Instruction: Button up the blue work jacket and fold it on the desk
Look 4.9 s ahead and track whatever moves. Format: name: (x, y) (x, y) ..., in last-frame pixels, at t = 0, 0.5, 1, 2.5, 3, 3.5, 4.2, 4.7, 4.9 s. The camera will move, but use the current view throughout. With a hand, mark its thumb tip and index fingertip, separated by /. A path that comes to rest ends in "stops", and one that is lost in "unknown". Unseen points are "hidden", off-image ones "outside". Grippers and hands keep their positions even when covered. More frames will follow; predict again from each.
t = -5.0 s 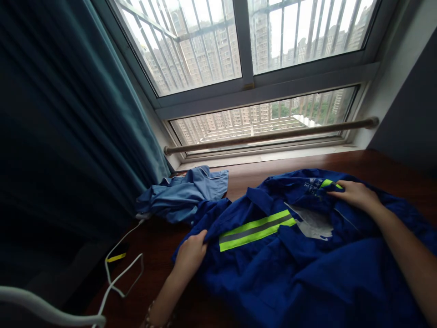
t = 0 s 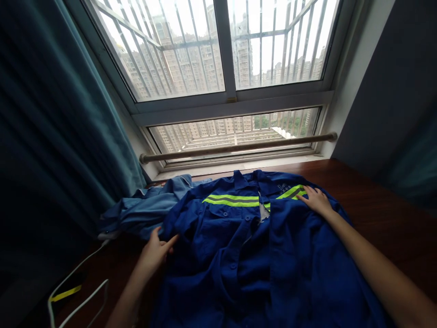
left hand: (180, 234)/(167, 229) (158, 194)/(158, 190) (235, 196)/(232, 192) unknown
right hand: (298, 196)/(303, 187) (301, 197)/(305, 187) (273, 208)/(271, 202) (299, 179)/(295, 184) (285, 185)/(282, 190) (283, 187)/(285, 191) (272, 206)/(261, 200) (258, 195)/(258, 188) (255, 194)/(257, 187)

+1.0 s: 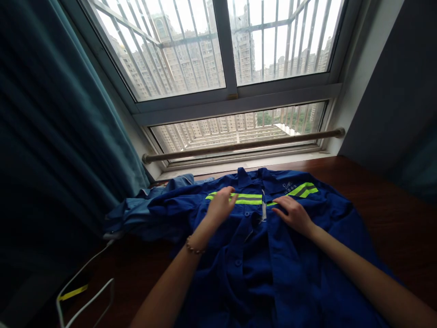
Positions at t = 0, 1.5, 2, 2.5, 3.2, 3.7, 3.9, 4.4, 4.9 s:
right hand: (277, 209)/(275, 203) (304, 179)/(300, 184) (290, 184)/(287, 189) (287, 187)/(289, 190) (275, 206)/(265, 200) (261, 195)/(261, 187) (259, 194)/(261, 186) (262, 226)/(268, 209) (264, 211)/(264, 201)

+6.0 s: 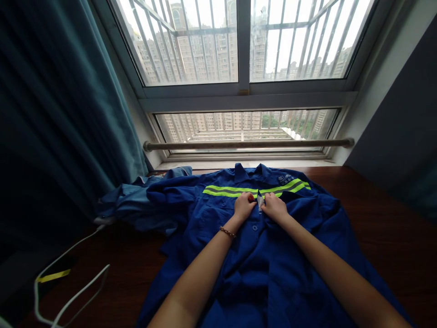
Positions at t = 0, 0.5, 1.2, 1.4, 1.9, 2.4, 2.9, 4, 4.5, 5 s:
left hand: (255, 202)/(254, 201) (256, 198)/(255, 198) (257, 197)/(254, 197) (258, 198)/(255, 198) (255, 198)/(254, 196) (253, 197)/(252, 194) (255, 193)/(254, 192) (255, 196)/(254, 195) (253, 194)/(250, 196) (253, 193)/(252, 194)
right hand: (265, 203)/(266, 201) (268, 204)/(270, 203) (258, 195)/(260, 197) (263, 195)/(263, 196) (264, 195)/(264, 195) (261, 194)/(260, 194) (262, 195)/(261, 194) (261, 196)/(258, 195) (258, 201)/(251, 198) (259, 199)/(254, 197)

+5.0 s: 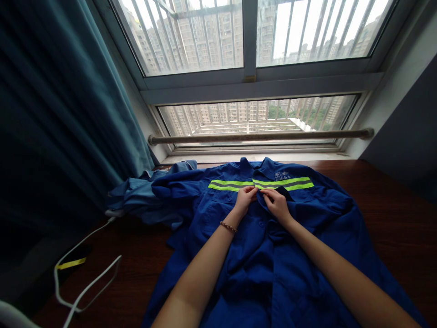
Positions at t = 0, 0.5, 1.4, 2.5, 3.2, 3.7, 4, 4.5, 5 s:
left hand: (259, 188)/(258, 189) (263, 198)/(263, 194) (260, 197)/(260, 196) (260, 192)/(262, 190) stops
right hand: (265, 195)/(260, 192) (271, 191)/(270, 188) (268, 194)/(266, 190) (267, 191)/(263, 194) (260, 197)/(262, 194) (261, 196)/(264, 193) (262, 196)/(264, 193) (261, 196)/(260, 191) (262, 197)/(259, 191)

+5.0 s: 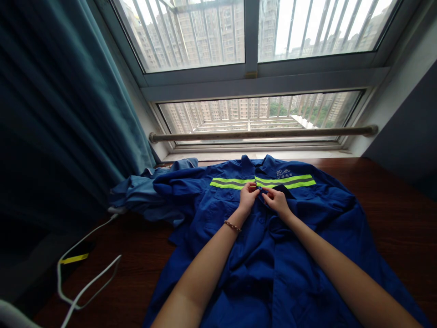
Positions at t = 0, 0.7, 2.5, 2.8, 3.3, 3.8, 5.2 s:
left hand: (260, 190)/(257, 186) (261, 204)/(253, 194) (262, 208)/(261, 198) (260, 211)/(258, 208) (265, 203)/(259, 201) (262, 212)/(262, 206) (259, 207)/(259, 200)
right hand: (263, 194)/(261, 189) (282, 213)/(280, 212) (286, 200)/(282, 195) (280, 201)/(278, 197) (268, 210)/(267, 207) (273, 203)/(271, 201) (269, 203)/(268, 200)

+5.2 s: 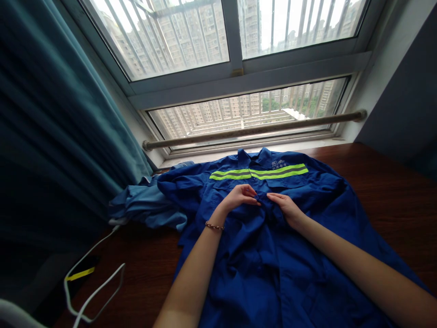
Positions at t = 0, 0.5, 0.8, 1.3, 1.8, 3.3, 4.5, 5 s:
blue work jacket with reflective stripes: (271, 229) (271, 229) (272, 229) (272, 229) (272, 230) (272, 230) (268, 215) (268, 224)
left hand: (257, 202)/(257, 195) (259, 202)/(260, 197) (260, 202)/(260, 196) (260, 203)/(262, 197) (261, 203)/(262, 198) (258, 196)/(262, 195) (249, 189)/(249, 177) (265, 226)/(261, 223)
right hand: (267, 197)/(266, 195) (267, 197)/(265, 195) (267, 197)/(263, 196) (263, 202)/(258, 200) (266, 204)/(260, 201) (266, 209)/(256, 205) (281, 184)/(276, 183) (284, 185)/(283, 188)

